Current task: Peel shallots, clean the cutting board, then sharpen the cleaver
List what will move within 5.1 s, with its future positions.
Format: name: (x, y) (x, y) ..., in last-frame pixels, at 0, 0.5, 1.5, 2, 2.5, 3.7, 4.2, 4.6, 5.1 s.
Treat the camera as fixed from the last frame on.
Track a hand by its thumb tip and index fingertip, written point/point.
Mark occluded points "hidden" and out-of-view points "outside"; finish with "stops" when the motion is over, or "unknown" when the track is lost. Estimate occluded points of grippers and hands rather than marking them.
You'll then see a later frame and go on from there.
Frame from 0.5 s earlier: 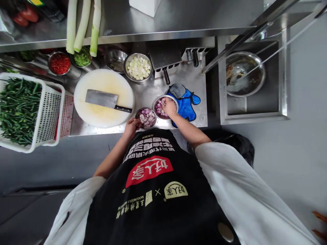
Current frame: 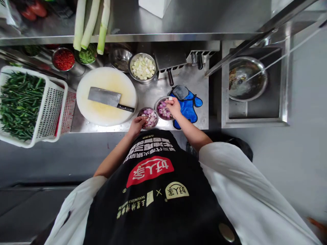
small purple shallot piece: (167, 101) (157, 114) (156, 115) (153, 113) hidden hidden hidden hidden hidden
small purple shallot piece: hidden hidden hidden hidden hidden (151, 117) (149, 118) (144, 118) hidden
left hand: (149, 117)/(147, 119) (159, 117)/(157, 113) (155, 118)/(155, 114) (143, 116)/(141, 115) (141, 120)/(137, 121) (149, 118)/(149, 119) (149, 121)/(148, 119) (140, 119)/(139, 118) (139, 120)/(138, 120)
right hand: (163, 104)/(167, 100) (159, 114)/(164, 110) (156, 113)/(158, 113) (152, 115)/(153, 113) (164, 103)/(165, 100) (148, 117)/(153, 116) (146, 119)/(150, 117) (142, 122)/(144, 119) (162, 103)/(163, 100)

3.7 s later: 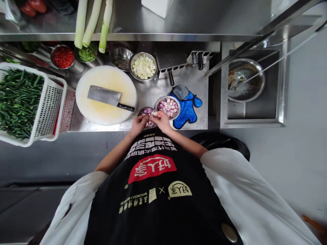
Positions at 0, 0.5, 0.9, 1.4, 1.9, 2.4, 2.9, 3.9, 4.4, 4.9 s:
small purple shallot piece: (152, 116) (149, 118) (144, 118) hidden hidden hidden hidden hidden hidden hidden
small purple shallot piece: hidden hidden hidden hidden hidden (161, 107) (154, 114) hidden hidden hidden
left hand: (150, 118)/(149, 119) (150, 121)/(148, 119) (140, 118)/(140, 118) (139, 119)/(139, 120) (139, 119)/(138, 121) (143, 120)/(139, 121) (154, 114)/(151, 116) (142, 126)/(140, 127) (144, 122)/(141, 124) (146, 122)/(143, 123)
right hand: (149, 117)/(154, 116) (147, 119)/(151, 117) (143, 122)/(145, 118) (162, 103)/(163, 100) (161, 105)/(161, 104) (160, 113)/(159, 109) (152, 118)/(157, 112) (152, 100)/(149, 98) (164, 112)/(162, 108) (164, 115)/(164, 112)

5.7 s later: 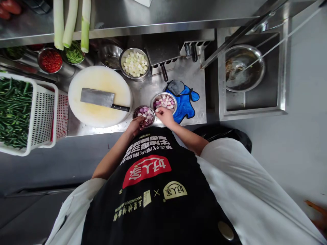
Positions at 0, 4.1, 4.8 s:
right hand: (156, 114)/(155, 113) (169, 106)/(169, 102) (156, 107)/(162, 106)

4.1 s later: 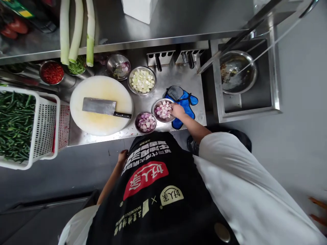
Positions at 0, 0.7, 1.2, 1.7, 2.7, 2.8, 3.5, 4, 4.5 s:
small purple shallot piece: hidden hidden (157, 119) (150, 122) hidden hidden hidden hidden hidden
right hand: (170, 110)/(170, 107) (158, 113)/(163, 112) (156, 118)/(161, 118) (150, 123)/(153, 120) (155, 119)/(155, 116) (162, 114)/(162, 109) (158, 115)/(156, 113) (157, 113)/(157, 111) (159, 117)/(162, 112)

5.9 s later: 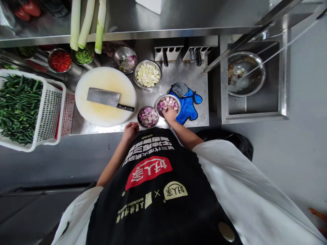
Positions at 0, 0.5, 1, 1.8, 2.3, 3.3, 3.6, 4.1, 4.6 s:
left hand: (138, 123)/(136, 125) (139, 123)/(136, 126) (138, 123)/(135, 125) (140, 122)/(136, 124) (140, 122)/(136, 125) (146, 121)/(143, 122) (146, 120)/(142, 122) (140, 123)/(136, 126) (146, 118)/(142, 122)
right hand: (163, 110)/(165, 107) (162, 110)/(160, 107) (172, 110)/(170, 107) (153, 116)/(154, 113) (173, 108)/(172, 104) (157, 115)/(158, 116) (167, 110)/(168, 108) (162, 110)/(163, 108) (155, 114)/(156, 114)

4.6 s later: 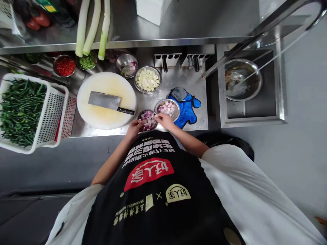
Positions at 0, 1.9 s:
shallot skin scraps: (143, 122) (118, 75)
left hand: (146, 122)/(142, 125) (117, 66)/(117, 66)

